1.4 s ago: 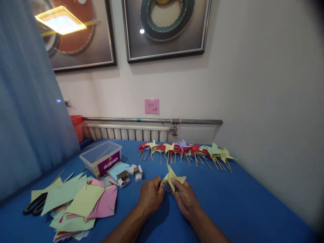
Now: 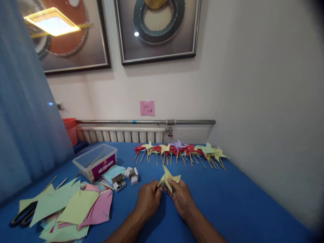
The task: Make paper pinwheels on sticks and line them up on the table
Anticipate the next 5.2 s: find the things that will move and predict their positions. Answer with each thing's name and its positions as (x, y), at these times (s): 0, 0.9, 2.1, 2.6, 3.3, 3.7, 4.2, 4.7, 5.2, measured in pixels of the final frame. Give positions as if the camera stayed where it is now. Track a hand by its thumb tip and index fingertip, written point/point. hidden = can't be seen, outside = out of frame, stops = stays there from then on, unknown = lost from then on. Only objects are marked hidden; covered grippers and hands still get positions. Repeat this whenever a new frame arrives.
yellow paper pinwheel on a stick: (168, 178) (167, 177) (161, 166) (184, 149) (190, 147) stops
left hand: (159, 188)/(159, 194) (159, 188)/(159, 194) (154, 181)/(153, 187) (184, 156)/(181, 157) (167, 195)/(165, 200) (102, 219)/(107, 222) (76, 214)/(82, 217) (72, 212)/(79, 214) (71, 214)/(74, 213)
right hand: (166, 177)/(168, 177) (166, 177)/(168, 176) (143, 203)/(147, 210) (180, 170)/(178, 177) (175, 171)/(174, 180) (157, 187)/(161, 196) stops

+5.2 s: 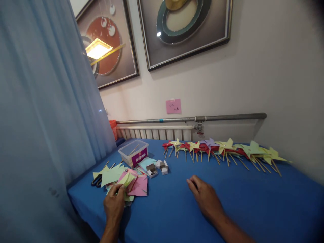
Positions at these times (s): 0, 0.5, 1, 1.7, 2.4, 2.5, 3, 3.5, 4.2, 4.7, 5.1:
yellow pinwheel paper: (125, 181) (121, 181) (149, 179) (195, 176) (192, 180) (191, 181) (193, 183) (194, 183) (199, 178) (192, 178) (188, 180)
left hand: (123, 185)/(124, 186) (117, 182)/(117, 183) unknown
right hand: (187, 178)/(193, 189) (188, 179)/(193, 188) (184, 178)/(188, 188) (197, 170)/(192, 169) (190, 174)/(187, 174) (190, 174)/(187, 175) (190, 173)/(188, 176) (189, 175)/(187, 175) (196, 173)/(197, 173) (192, 176)/(189, 173) (188, 178)/(184, 176)

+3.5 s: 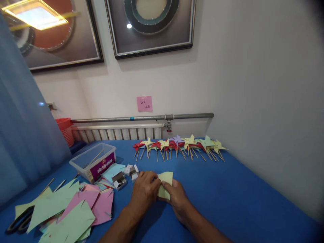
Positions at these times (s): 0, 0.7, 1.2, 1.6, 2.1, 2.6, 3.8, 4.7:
yellow pinwheel paper: (165, 185) (169, 177) (163, 179) (159, 183) (169, 178) (161, 181) (154, 178) (157, 181)
left hand: (157, 180)/(159, 184) (152, 175)/(155, 176) (160, 180)/(157, 185) (160, 182)/(154, 186) (157, 182)/(160, 176) (161, 180)/(157, 183) (153, 175)/(148, 179) (159, 179)/(154, 183)
right hand: (160, 178)/(158, 178) (167, 174)/(167, 172) (163, 178)/(160, 175) (160, 181)/(156, 179) (167, 174)/(165, 172) (161, 179)/(157, 177) (159, 183)/(154, 178) (158, 181)/(158, 179)

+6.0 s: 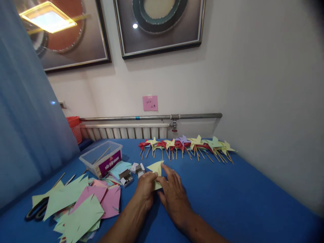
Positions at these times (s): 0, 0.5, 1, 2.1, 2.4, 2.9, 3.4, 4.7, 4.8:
yellow pinwheel paper: (157, 174) (160, 173) (160, 172) (166, 178) (163, 179) (162, 177) (167, 179) stops
left hand: (160, 173)/(155, 176) (162, 174)/(155, 178) (164, 174)/(158, 178) (167, 178)/(162, 182) (165, 180)/(161, 183) (166, 177)/(158, 181) (167, 176)/(162, 184) (166, 176)/(162, 180) (165, 175)/(162, 179)
right hand: (165, 189)/(154, 177) (160, 185)/(153, 180) (164, 177)/(163, 182) (166, 172)/(167, 173) (168, 175)/(167, 176) (167, 176)/(162, 177) (165, 174)/(170, 172) (163, 177)/(163, 178) (164, 177)/(164, 179)

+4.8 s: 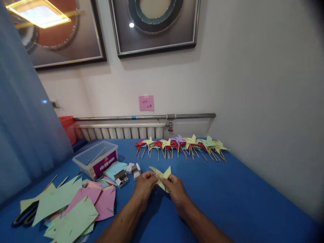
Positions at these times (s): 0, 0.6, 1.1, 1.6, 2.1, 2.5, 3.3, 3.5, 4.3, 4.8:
yellow pinwheel paper: (162, 178) (167, 173) (168, 173) (166, 176) stops
small metal pin: hidden hidden hidden hidden hidden hidden hidden hidden (135, 172) (159, 182)
left hand: (161, 174)/(157, 178) (156, 177)/(156, 182) (123, 177)/(122, 177) (124, 177)/(124, 179) (124, 177)/(123, 179) (122, 173)/(122, 177) (122, 176)/(125, 178) (122, 172)/(124, 175) (137, 172)/(135, 176) (160, 181)/(160, 182)
right hand: (160, 177)/(159, 178) (166, 172)/(166, 175) (167, 173)/(167, 175) (164, 175)/(165, 178) (164, 176)/(163, 177) (164, 176)/(163, 177) (164, 176)/(165, 179) (164, 175)/(164, 177) stops

